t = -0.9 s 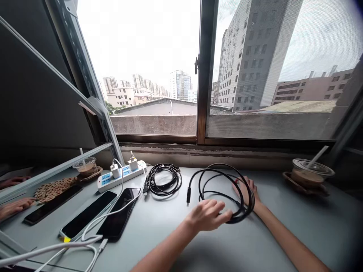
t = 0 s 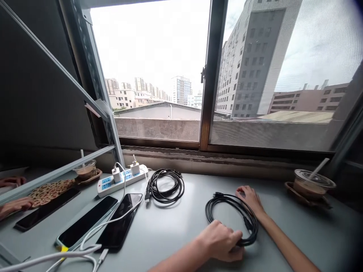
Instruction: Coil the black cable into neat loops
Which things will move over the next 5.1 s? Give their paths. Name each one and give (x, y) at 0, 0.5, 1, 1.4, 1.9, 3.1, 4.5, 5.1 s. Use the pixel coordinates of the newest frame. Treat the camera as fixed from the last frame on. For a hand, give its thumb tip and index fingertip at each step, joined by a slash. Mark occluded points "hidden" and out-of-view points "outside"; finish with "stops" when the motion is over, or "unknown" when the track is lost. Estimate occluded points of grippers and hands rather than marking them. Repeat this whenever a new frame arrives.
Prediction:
black HDMI cable: (231, 219) (227, 216) (227, 216) (226, 215) (226, 214) (226, 216) (226, 216) (214, 188)
left hand: (243, 254)/(233, 242) (240, 250)/(228, 236) (241, 250)/(225, 240) (239, 244)/(233, 233) (242, 244)/(229, 239) (239, 244)/(225, 244) (239, 246)/(226, 243) (218, 186)/(213, 189)

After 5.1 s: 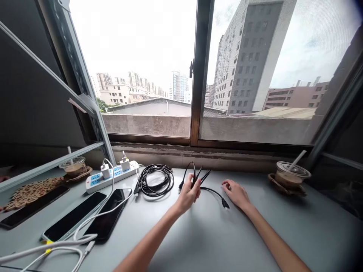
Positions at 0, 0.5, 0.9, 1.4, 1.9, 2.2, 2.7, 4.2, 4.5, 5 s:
black HDMI cable: (199, 181) (186, 166) (168, 158) (190, 152) (180, 157) (190, 144) (200, 155) (209, 165) (195, 149) (211, 165)
left hand: (201, 179)/(197, 182) (196, 143)/(194, 139) (182, 133)/(189, 136) (172, 132)/(178, 135) (159, 140)/(155, 137) (137, 138)/(133, 136) (137, 127)/(143, 154) (193, 146)/(194, 150) (174, 133)/(167, 152) (199, 148)/(193, 151)
right hand: (224, 185)/(223, 187) (210, 147)/(199, 161) (185, 146)/(182, 145) (197, 142)/(193, 149) (215, 135)/(214, 137) (267, 132)/(253, 130) (252, 132)/(251, 129) (221, 147)/(205, 140) (208, 140)/(208, 133) (210, 144)/(217, 138)

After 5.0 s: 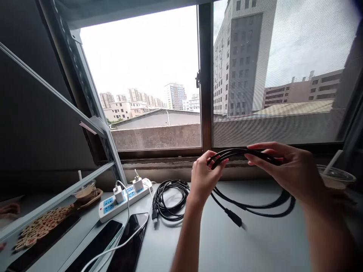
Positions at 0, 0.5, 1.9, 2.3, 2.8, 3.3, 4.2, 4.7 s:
black HDMI cable: (250, 181) (234, 165) (255, 172) (255, 171) (240, 164) (269, 175) (263, 160) (251, 151)
left hand: (229, 161)/(221, 165) (201, 148)/(191, 169) (226, 162)/(228, 177) (216, 152)/(221, 173) (209, 152)/(208, 166) (227, 155)/(222, 166) (231, 165)/(224, 176) (224, 156)/(215, 159)
right hand: (245, 156)/(248, 147) (245, 149)/(241, 146) (257, 155)/(255, 151) (266, 162)/(257, 152) (248, 160)/(243, 152) (292, 159)/(277, 159) (290, 153)/(284, 148) (275, 150)/(263, 143)

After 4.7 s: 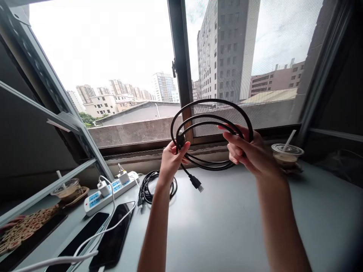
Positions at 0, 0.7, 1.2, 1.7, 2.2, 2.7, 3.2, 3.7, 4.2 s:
black HDMI cable: (212, 137) (202, 146) (205, 147) (220, 150) (228, 154) (237, 165) (223, 168) (211, 180) (209, 181)
left hand: (191, 143)/(186, 147) (189, 141)/(182, 146) (178, 140)/(186, 149) (175, 143)/(180, 134) (177, 140)/(183, 131) (188, 141)/(190, 172) (190, 140)/(199, 147) (210, 161)/(213, 153) (198, 159)/(208, 150)
right hand: (223, 135)/(218, 130) (216, 131)/(214, 129) (221, 131)/(221, 130) (225, 132)/(231, 136) (226, 132)/(236, 140) (226, 135)/(226, 132) (219, 134)/(224, 147) (204, 163)/(209, 158) (207, 149)/(198, 151)

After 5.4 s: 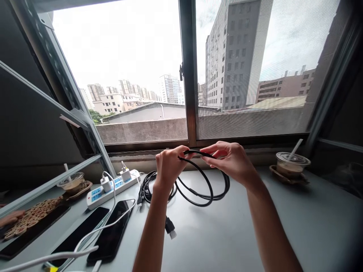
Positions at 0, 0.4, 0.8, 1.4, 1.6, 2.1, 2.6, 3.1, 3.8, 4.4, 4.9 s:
black HDMI cable: (200, 179) (186, 181) (188, 181) (193, 174) (192, 159) (205, 159) (198, 170) (207, 174) (213, 166) (221, 144) (206, 130)
left hand: (191, 152)/(188, 152) (181, 153)/(188, 145) (176, 152)/(182, 139) (177, 152)/(181, 141) (166, 150)/(170, 144) (147, 150)/(150, 142) (177, 146)/(178, 138) (190, 153)/(186, 134) (202, 152)/(196, 147) (222, 157)/(240, 177) (195, 142)/(196, 151)
right hand: (201, 158)/(200, 152) (225, 140)/(222, 133) (193, 167)/(195, 167) (204, 146)/(201, 150) (225, 133)/(220, 135) (277, 131)/(268, 135) (205, 149)/(203, 145) (203, 158)/(197, 148) (218, 144)/(216, 131) (232, 139)/(227, 122) (221, 135)/(222, 125)

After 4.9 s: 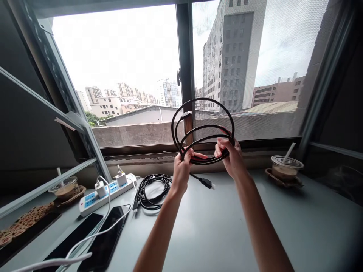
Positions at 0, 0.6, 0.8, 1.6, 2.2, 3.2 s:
black HDMI cable: (202, 134) (204, 143) (203, 145) (203, 160) (189, 163) (196, 170)
left hand: (192, 146)/(193, 155) (188, 146)/(188, 146) (192, 147)/(191, 148) (180, 143)/(190, 150) (189, 151)/(185, 150) (179, 146)/(176, 160)
right hand: (217, 140)/(218, 129) (211, 146)/(230, 116) (212, 144)/(225, 121) (216, 140)/(210, 134) (197, 153)/(202, 157) (201, 150)/(197, 138)

